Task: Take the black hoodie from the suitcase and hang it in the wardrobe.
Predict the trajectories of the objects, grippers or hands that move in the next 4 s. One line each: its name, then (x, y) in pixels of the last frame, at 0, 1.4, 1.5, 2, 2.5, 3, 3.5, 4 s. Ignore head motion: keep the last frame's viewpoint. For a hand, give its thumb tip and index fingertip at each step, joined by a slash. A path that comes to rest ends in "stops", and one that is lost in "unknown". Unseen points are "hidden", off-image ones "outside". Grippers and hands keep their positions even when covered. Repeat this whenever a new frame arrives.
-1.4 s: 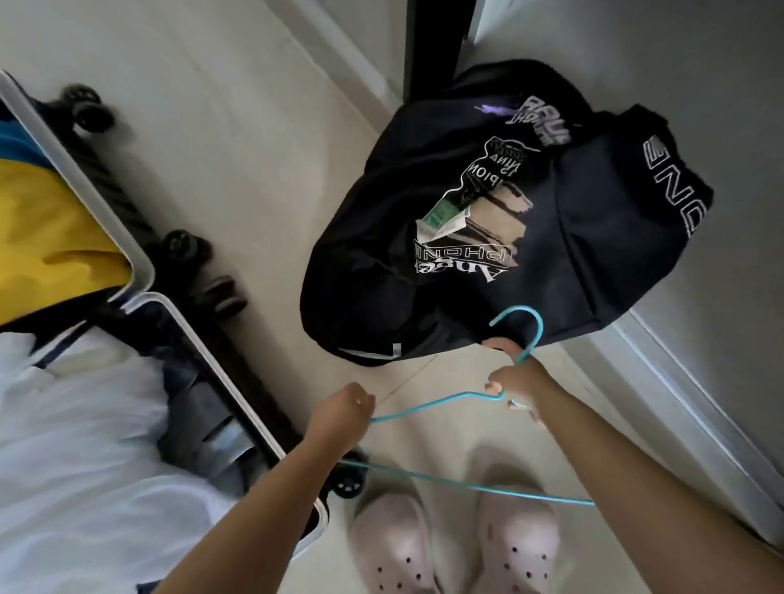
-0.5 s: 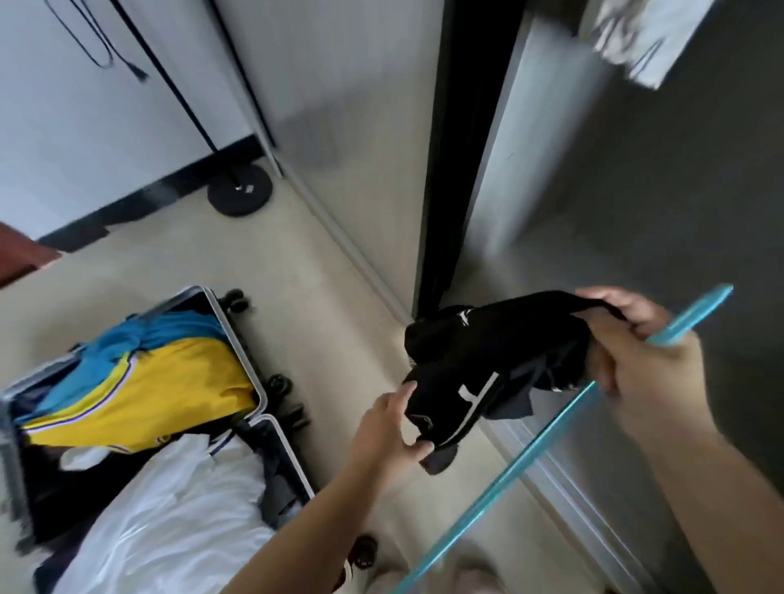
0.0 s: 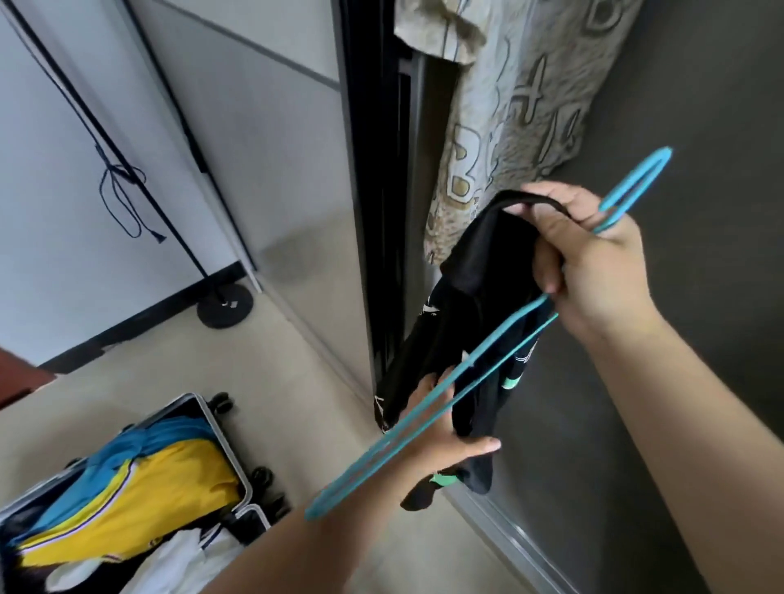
black printed hoodie: (472, 331) (362, 170) (287, 161) (276, 102) (397, 176) outside (514, 112) (688, 92)

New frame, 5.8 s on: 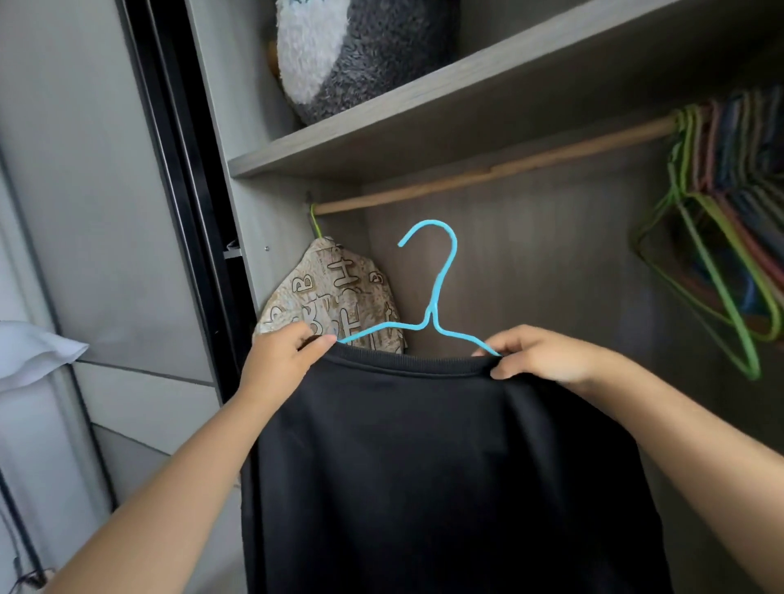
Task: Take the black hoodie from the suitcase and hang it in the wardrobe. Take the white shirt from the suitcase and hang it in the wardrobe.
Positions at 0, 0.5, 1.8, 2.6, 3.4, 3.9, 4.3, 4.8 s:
black printed hoodie: (447, 478) (448, 471) (414, 386) (356, 340) (351, 372) stops
blue wire hanger: (431, 321) (438, 352) (363, 286) (334, 247) (326, 251) (326, 251) hidden hidden
left hand: (330, 332)/(307, 356) (350, 379)/(323, 390) (371, 273)/(367, 268) (331, 243)/(330, 247) (312, 275)/(305, 263) (152, 450)/(141, 441) outside unknown
right hand: (483, 386)/(467, 383) (478, 384)/(521, 389) (469, 293)/(475, 293) (420, 225)/(413, 178) (412, 240)/(410, 198) (255, 402)/(238, 377) outside outside

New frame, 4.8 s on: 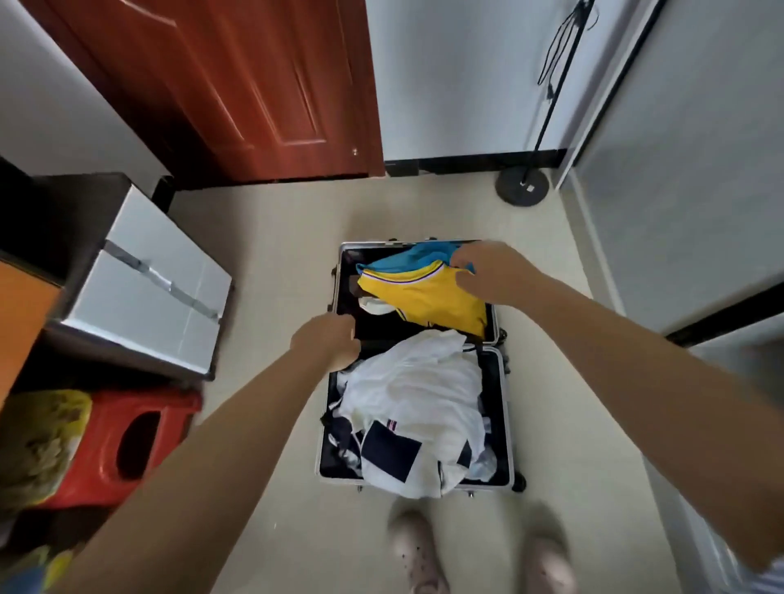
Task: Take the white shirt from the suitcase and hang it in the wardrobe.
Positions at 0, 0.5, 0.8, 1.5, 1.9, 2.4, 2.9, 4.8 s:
white shirt: (416, 386) (416, 386) (416, 386) (440, 369) (458, 346) (500, 214) hidden hidden
left hand: (353, 335)/(348, 330) (386, 429)/(384, 426) (404, 414)/(406, 421) (416, 360)/(411, 350) (394, 319)/(404, 303) (331, 93)/(326, 44) unknown
right hand: (459, 272)/(451, 264) (445, 419)/(450, 398) (438, 418)/(440, 394) (474, 369)/(464, 366) (504, 341)/(494, 338) (622, 53)/(618, 49) unknown

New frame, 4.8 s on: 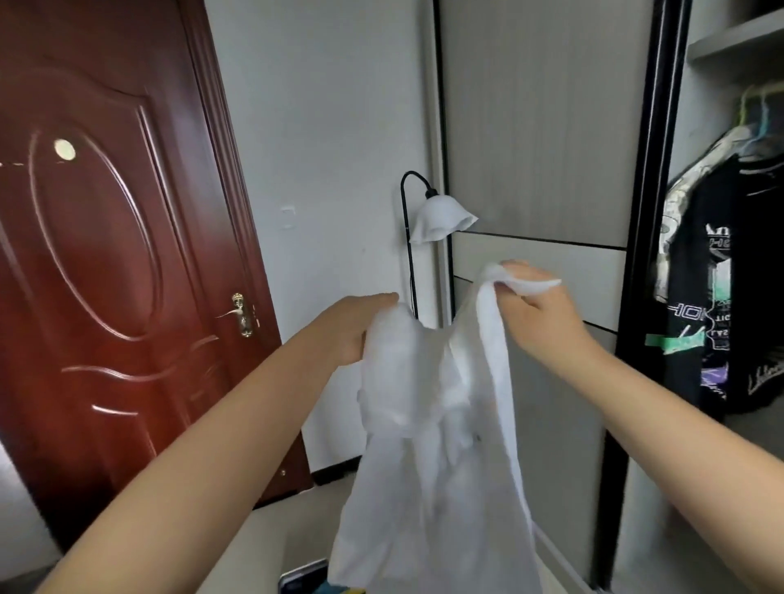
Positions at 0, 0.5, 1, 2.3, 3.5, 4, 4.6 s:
white shirt: (441, 453) (526, 470) (697, 402) outside outside outside outside
left hand: (398, 300)/(401, 311) (503, 438)/(497, 456) (626, 411)/(605, 401) outside outside outside outside
right hand: (489, 268)/(476, 294) (487, 263)/(492, 258) (705, 201)/(758, 210) outside outside outside outside

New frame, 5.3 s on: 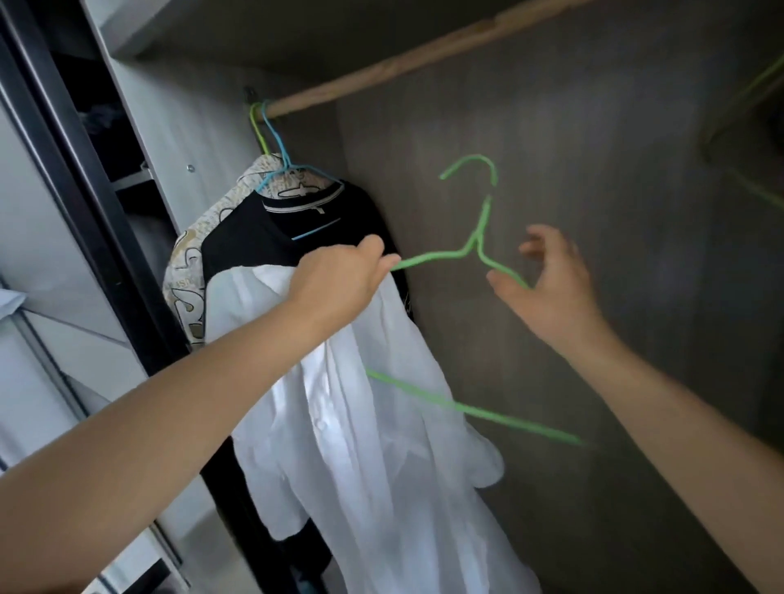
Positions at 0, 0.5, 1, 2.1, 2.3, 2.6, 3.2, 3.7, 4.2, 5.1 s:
white shirt: (368, 435) (338, 414) (368, 430) (395, 380) (416, 384) (443, 377) (439, 376) (304, 311) (304, 252) (281, 257)
green wire hanger: (478, 242) (400, 113) (339, 263) (391, 205) (359, 274) (415, 227) (391, 219) (272, 139) (249, 95) (229, 121)
left hand: (400, 255)/(362, 264) (330, 170)/(312, 215) (259, 276)/(256, 296) (273, 222)/(283, 209) (282, 221)/(292, 205) (384, 325)/(373, 317) (421, 236)/(419, 238) (286, 174)/(288, 178) (260, 128)/(256, 128) (239, 130)/(242, 142)
right hand: (486, 267)/(510, 240) (445, 414)/(460, 421) (460, 338)/(468, 331) (433, 248)/(464, 255) (430, 286)/(449, 276) (467, 253)/(487, 268) (440, 295)/(474, 321) (410, 143)/(430, 132) (417, 131)/(419, 55) (399, 121)/(402, 46)

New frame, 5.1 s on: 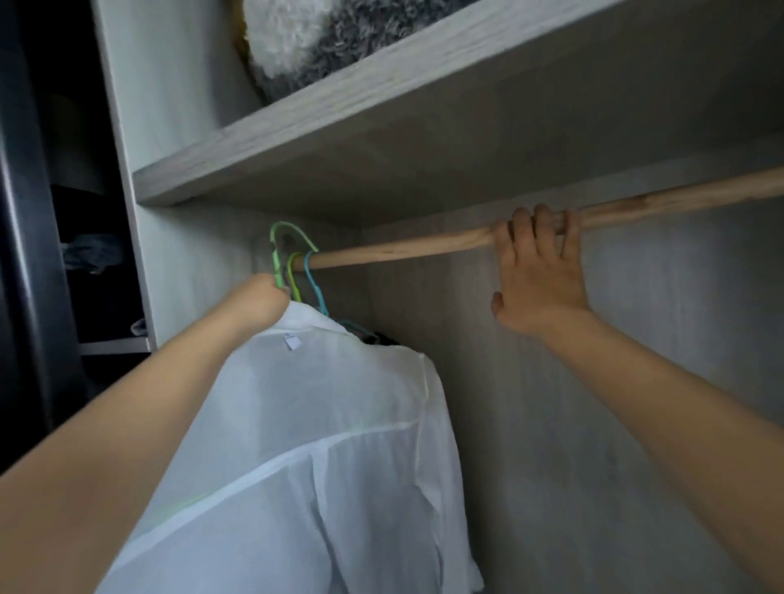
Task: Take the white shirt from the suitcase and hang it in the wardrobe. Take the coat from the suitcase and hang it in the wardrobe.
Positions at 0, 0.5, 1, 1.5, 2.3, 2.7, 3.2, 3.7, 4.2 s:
white shirt: (318, 459) (379, 453) (361, 479) outside outside hidden hidden hidden hidden
green wire hanger: (281, 282) (330, 284) (338, 313) (353, 334) hidden hidden hidden hidden hidden
left hand: (281, 288)/(278, 298) (328, 305)/(325, 309) (334, 322)/(315, 315) (205, 510)/(178, 487) unknown
right hand: (494, 290)/(503, 214) (486, 291)/(499, 211) (485, 301)/(500, 212) (428, 478)/(431, 411) unknown

